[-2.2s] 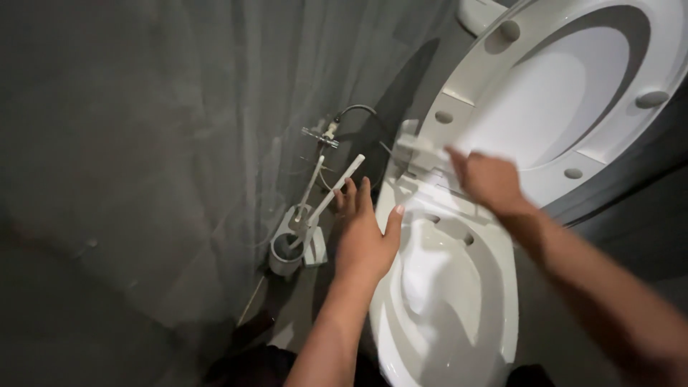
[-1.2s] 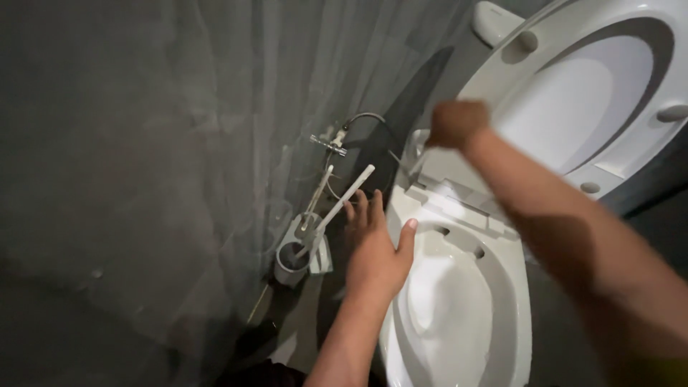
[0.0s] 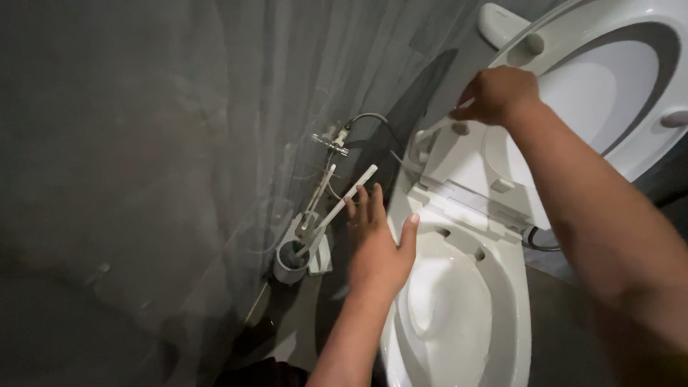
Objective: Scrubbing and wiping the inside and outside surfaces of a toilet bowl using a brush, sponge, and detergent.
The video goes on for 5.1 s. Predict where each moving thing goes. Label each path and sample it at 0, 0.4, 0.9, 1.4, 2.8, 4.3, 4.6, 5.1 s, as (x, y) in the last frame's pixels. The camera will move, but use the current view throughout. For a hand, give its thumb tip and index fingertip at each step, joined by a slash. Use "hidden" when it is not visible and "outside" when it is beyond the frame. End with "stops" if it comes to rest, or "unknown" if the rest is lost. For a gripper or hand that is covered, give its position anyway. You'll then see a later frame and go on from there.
white hand brush: (439, 126) (458, 114) (468, 163) (528, 128) (552, 146) (601, 195) (526, 344) outside
left hand: (416, 218)/(373, 185) (413, 217)/(371, 184) (407, 214)/(365, 182) (406, 217)/(363, 185) (402, 224)/(365, 193) (392, 224)/(354, 192) (376, 237)/(341, 202) (390, 327)/(355, 279)
right hand: (455, 122)/(461, 113) (474, 121)/(482, 118) (502, 170)/(507, 159) (542, 147)/(548, 154) (564, 177)/(570, 176) (596, 225)/(588, 239) (553, 370)/(554, 376) outside

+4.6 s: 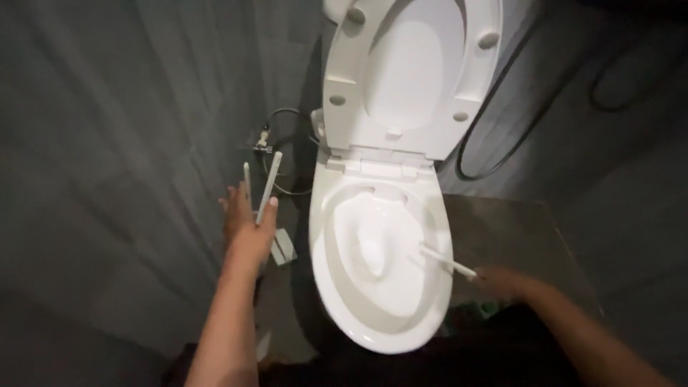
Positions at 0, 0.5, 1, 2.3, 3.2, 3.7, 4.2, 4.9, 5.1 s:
white hand brush: (449, 262) (448, 303) (438, 311) (405, 182) (360, 178) (369, 178) (457, 74) outside outside
white toilet seat: (414, 61) (414, 61) (414, 61) (414, 61) (414, 61) (414, 61) (414, 61) (413, 62) (403, 78)
left hand: (274, 202)/(240, 181) (299, 269)/(265, 240) (327, 327)/(292, 294) (320, 225)/(295, 197) (325, 220)/(302, 190) (322, 215)/(298, 189) (330, 231)/(306, 203) (322, 226)/(296, 199) (305, 223)/(277, 194)
right hand: (470, 276)/(475, 280) (465, 339)/(463, 340) (450, 345)/(451, 354) (416, 203)/(420, 203) (358, 189)/(356, 198) (371, 194)/(371, 205) (451, 107)/(455, 123) outside outside

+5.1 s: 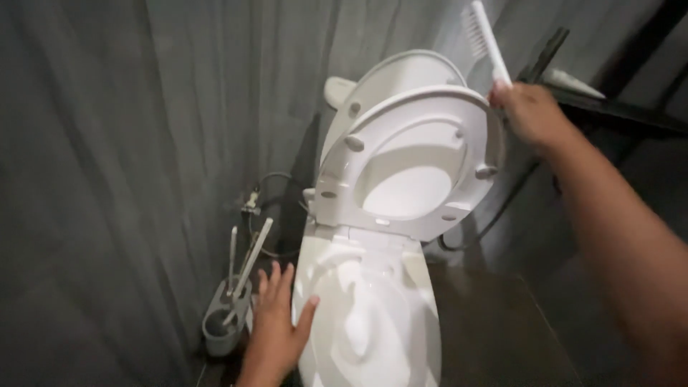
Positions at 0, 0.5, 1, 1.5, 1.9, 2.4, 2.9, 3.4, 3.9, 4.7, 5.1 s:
white hand brush: (491, 45) (458, 327) (396, 362) (368, 265) (324, 244) (333, 248) (351, 244) (345, 219) (352, 197) (355, 229) (361, 239)
white toilet seat: (410, 167) (400, 290) (387, 304) stops
left hand: (314, 298)/(287, 266) (318, 292)/(291, 265) (344, 346)/(321, 285) (327, 331)/(325, 289) (331, 311)/(305, 266) (325, 305)/(296, 260) (325, 301)/(292, 257) (328, 299)/(297, 256) (328, 298)/(298, 256) (326, 299)/(298, 257) (311, 283)/(284, 251)
right hand: (501, 86)/(493, 106) (478, 372)/(466, 354) outside (373, 278)/(370, 278) (334, 240)/(337, 243) (331, 252)/(342, 251) (374, 256)/(370, 244) (369, 203)/(354, 207) (372, 209)/(372, 203) (365, 237)/(369, 238) (361, 249)/(362, 245)

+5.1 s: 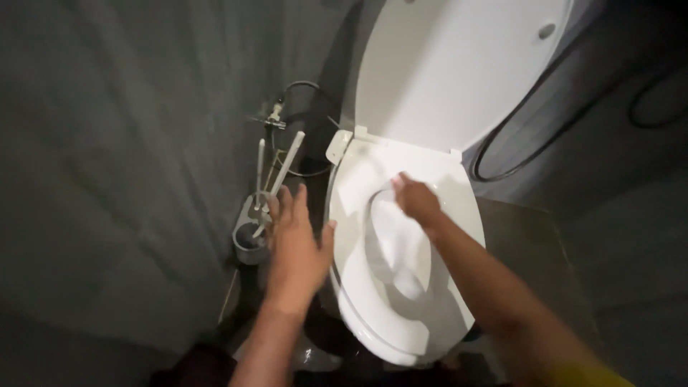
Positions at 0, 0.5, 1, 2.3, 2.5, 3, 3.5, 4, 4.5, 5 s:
white hand brush: (389, 174) (461, 227) (461, 256) (504, 240) (503, 243) (552, 255) (594, 260) (613, 258) (619, 278) (607, 259)
green scouring sponge with white handle: (288, 226) (288, 226) (288, 226) (297, 221) (331, 215) (442, 220) (480, 237) (489, 247) (503, 249) (515, 239)
left hand: (332, 226)/(300, 185) (294, 245)/(290, 235) (306, 255)/(301, 244) (292, 211)/(291, 223) (324, 213)/(333, 221) (439, 230)/(448, 226) (494, 242)/(490, 248) (505, 251)/(495, 256) (498, 255)/(510, 258) (512, 243)/(523, 245)
right hand: (388, 186)/(390, 182) (476, 253)/(469, 254) (481, 281)/(479, 275) (514, 267)/(501, 260) (512, 272)/(500, 267) (539, 283)/(538, 283) (550, 291)/(578, 291) (560, 282)/(582, 281) (569, 287)/(596, 287) (587, 275)/(576, 285)

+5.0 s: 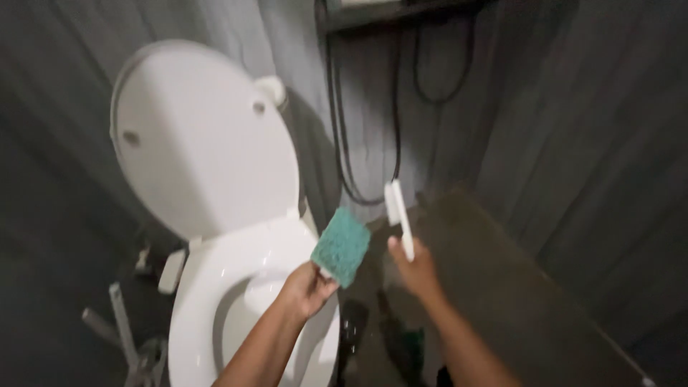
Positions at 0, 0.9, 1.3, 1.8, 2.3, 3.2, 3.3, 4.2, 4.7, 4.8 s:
white hand brush: (402, 219) (429, 40) (404, 132) (390, 114) (382, 125) (393, 152) (394, 157) (435, 248) (438, 200) (433, 176)
green scouring sponge with white handle: (342, 246) (357, 105) (358, 106) (362, 99) (352, 128) (354, 122) (353, 118) (357, 121) (350, 144) (356, 147)
left hand: (323, 258)/(336, 251) (347, 110)/(355, 107) (355, 119)/(360, 118) (366, 112)/(368, 105) (357, 144)/(359, 143) (361, 142)/(364, 144) (361, 143)/(363, 144) (361, 133)/(345, 134) (358, 133)/(361, 139) (356, 132)/(360, 138)
right hand: (394, 243)/(400, 254) (435, 61)/(434, 54) (414, 149)/(409, 144) (401, 136)/(401, 125) (393, 141)/(390, 145) (398, 169)/(395, 168) (396, 175)/(391, 174) (435, 265)/(429, 263) (437, 221)/(439, 215) (431, 199)/(434, 191)

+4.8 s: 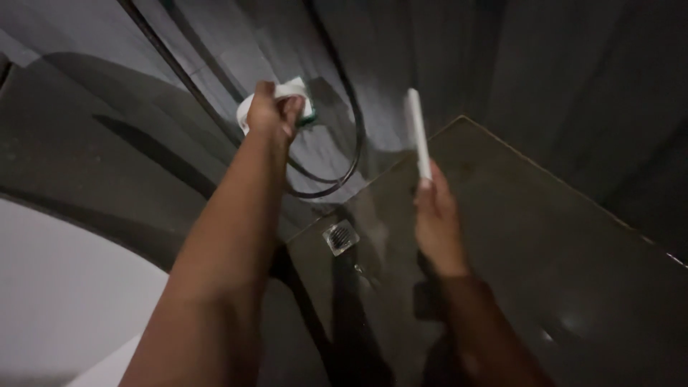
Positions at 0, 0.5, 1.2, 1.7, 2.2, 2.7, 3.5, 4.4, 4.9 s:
white hand brush: (419, 135) (361, 115) (333, 151) (315, 148) (348, 168) (382, 197) (480, 268) (502, 263) (433, 235)
green scouring sponge with white handle: (279, 106) (288, 117) (287, 121) (285, 126) (297, 166) (322, 200) (371, 315) (273, 83) (272, 76)
left hand: (268, 82)/(281, 88) (257, 125)/(271, 122) (264, 120)/(274, 122) (264, 128)/(278, 127) (275, 165)/(290, 157) (301, 190)/(317, 196) (356, 275)/(350, 271) (255, 98)/(261, 94) (266, 22)/(231, 30)
right hand: (425, 182)/(426, 160) (363, 149)/(355, 144) (347, 180)/(338, 177) (341, 187)/(339, 176) (357, 197)/(352, 195) (395, 224)/(388, 219) (501, 292)/(493, 291) (492, 294)/(493, 293) (437, 274)/(437, 256)

